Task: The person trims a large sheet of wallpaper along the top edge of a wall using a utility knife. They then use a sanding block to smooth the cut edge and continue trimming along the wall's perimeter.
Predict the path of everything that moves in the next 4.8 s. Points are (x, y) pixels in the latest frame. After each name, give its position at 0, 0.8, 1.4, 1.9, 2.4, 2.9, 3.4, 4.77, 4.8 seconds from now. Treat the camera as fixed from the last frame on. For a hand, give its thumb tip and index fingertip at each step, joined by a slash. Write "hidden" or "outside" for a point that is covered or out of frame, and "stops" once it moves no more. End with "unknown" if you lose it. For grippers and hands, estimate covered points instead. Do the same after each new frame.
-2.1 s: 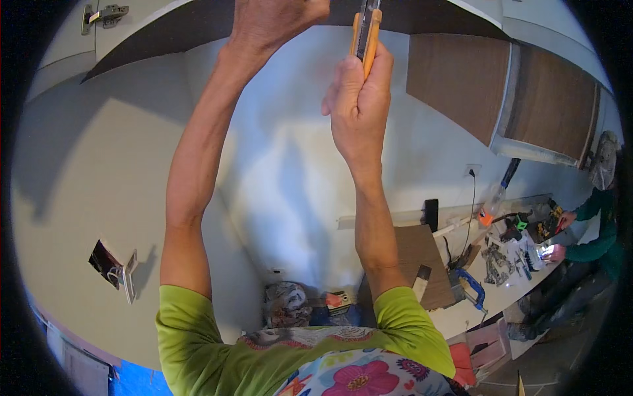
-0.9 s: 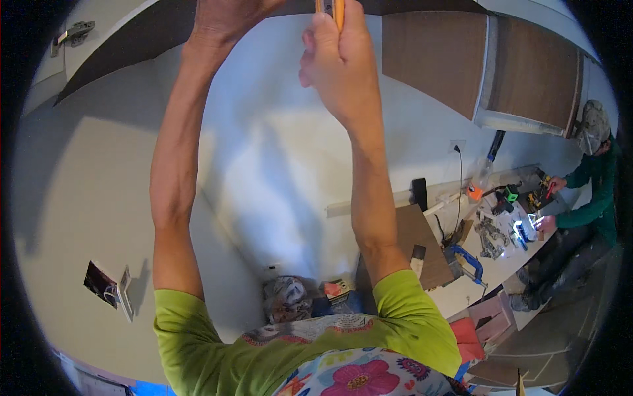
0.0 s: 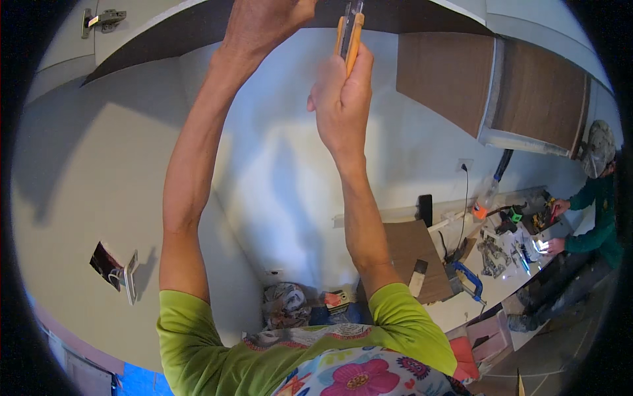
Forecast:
orange utility knife: (347, 46) (346, 41) (346, 47) (346, 33) (347, 40) (340, 37) (337, 29) (337, 47) (338, 47)
right hand: (332, 58)/(339, 42) (333, 50)/(334, 35) (332, 56)/(327, 46) (335, 42)/(335, 29) (333, 49)/(328, 43) (327, 47)/(326, 37) (322, 37)/(325, 29) (321, 59)/(321, 48) (321, 58)/(322, 48)

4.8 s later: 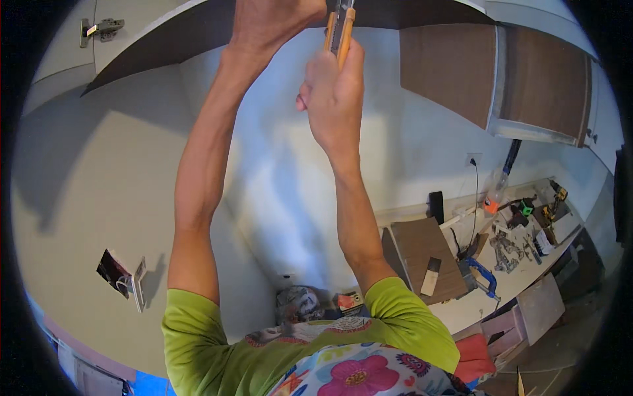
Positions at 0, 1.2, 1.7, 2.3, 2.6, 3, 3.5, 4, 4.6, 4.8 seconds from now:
orange utility knife: (339, 42) (341, 49) (330, 42) (322, 42) (324, 41) (321, 40) (316, 40) (314, 40) (312, 33) (314, 33)
right hand: (323, 54)/(324, 43) (322, 66)/(330, 48) (310, 68)/(319, 41) (304, 56)/(305, 42) (304, 54)/(305, 42) (301, 53)/(306, 41) (295, 54)/(302, 40) (292, 53)/(300, 38) (280, 49)/(299, 34) (284, 47)/(297, 37)

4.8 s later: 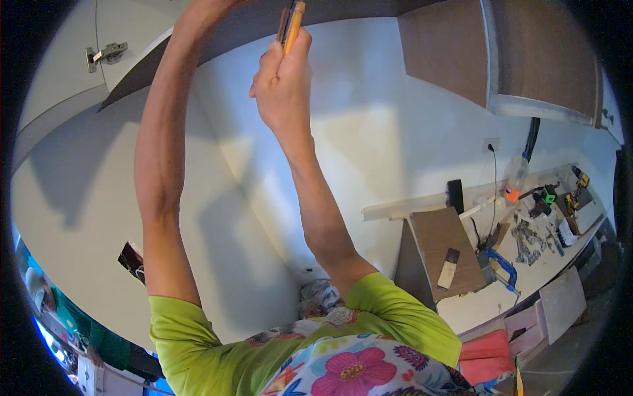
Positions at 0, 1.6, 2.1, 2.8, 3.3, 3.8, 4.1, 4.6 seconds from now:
orange utility knife: (290, 32) (469, 232) (481, 259) (474, 283) stops
flat metal scraper blade with taped grip: (448, 268) (448, 268) (448, 268) (441, 251) (362, 58) (325, 17) (328, 27) (346, 4)
right hand: (269, 47)/(281, 36) (457, 250)/(468, 241) (471, 280)/(487, 273) (437, 257)/(448, 251) (377, 94)/(377, 35) (338, 37)/outside (332, 50)/outside (354, 24)/outside

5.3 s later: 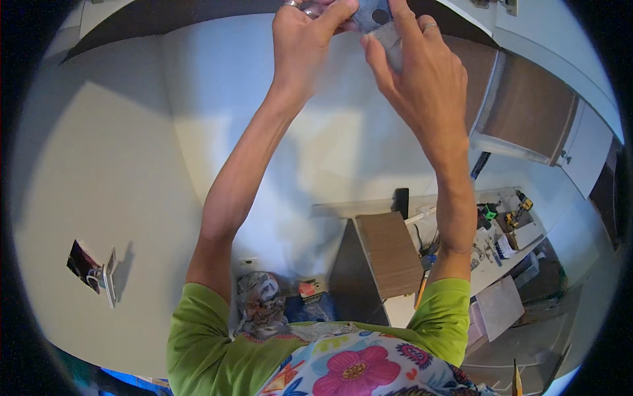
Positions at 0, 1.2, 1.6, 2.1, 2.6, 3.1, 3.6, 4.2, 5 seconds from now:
flat metal scraper blade with taped grip: (381, 28) (360, 30) (355, 31) (346, 28) (354, 83) (349, 131) (348, 214) (298, 190) (178, 10)
left hand: (349, 2)/(335, 3) (351, 7)/(352, 5) outside/(350, 0) outside (353, 64)/(348, 61) (348, 117)/(343, 108) (334, 205)/(332, 202) (295, 178)/(295, 174) (136, 30)/(153, 18)
right hand: (378, 46)/outside (351, 44)/outside (343, 42)/outside (337, 40)/outside (331, 102)/(376, 59) (321, 146)/(364, 113) (314, 228)/(349, 205) (294, 201)/(309, 161) (145, 50)/outside

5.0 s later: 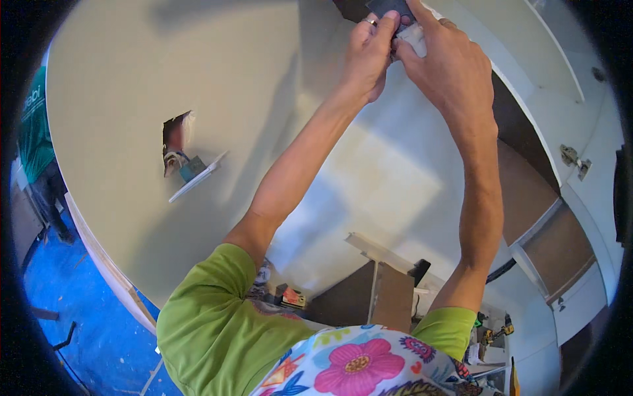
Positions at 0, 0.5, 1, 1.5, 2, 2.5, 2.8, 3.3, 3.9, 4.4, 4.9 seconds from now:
flat metal scraper blade with taped grip: (405, 24) (411, 21) (421, 15) (426, 18) (414, 11) (424, 6) (414, 14) (420, 8) (423, 7) (422, 3) (428, 8)
left hand: (391, 15)/(402, 19) (399, 13)/(411, 15) (410, 10)/(419, 9) (409, 8)/(421, 14) (407, 4)/(420, 13) outside/(420, 3) (401, 4)/(412, 9) (406, 1)/(418, 5) outside/(420, 12) outside/(424, 9) outside
right hand: (408, 44)/(423, 3) (411, 42)/(426, 1) (418, 32)/outside (429, 35)/(436, 0) (417, 27)/outside (417, 15)/outside (423, 31)/outside (416, 21)/outside (422, 17)/outside (414, 10)/outside (417, 4)/outside

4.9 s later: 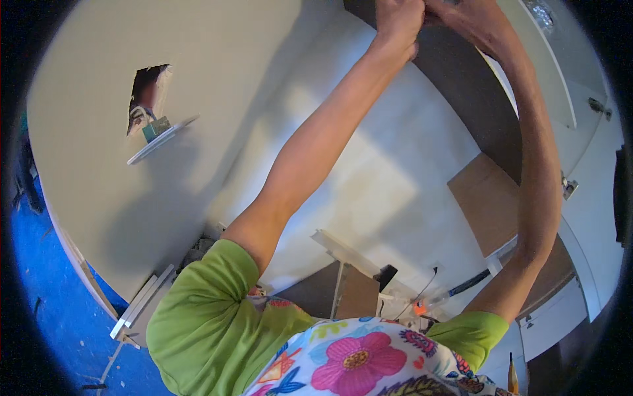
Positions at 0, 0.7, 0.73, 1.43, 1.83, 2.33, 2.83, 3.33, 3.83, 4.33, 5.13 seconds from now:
flat metal scraper blade with taped grip: (435, 3) outside outside outside (415, 1) outside (404, 5) outside (393, 2) (401, 1) outside
left hand: outside outside outside/(420, 0) outside/(433, 14) outside/(412, 6) outside/(409, 0) outside/(399, 18) outside/(382, 11) outside/(392, 11) outside/(398, 2) outside
right hand: outside outside outside (432, 8)/outside (413, 12)/outside outside (397, 21)/outside (380, 15)/outside (384, 11)/outside (395, 7)/outside (392, 6)/outside

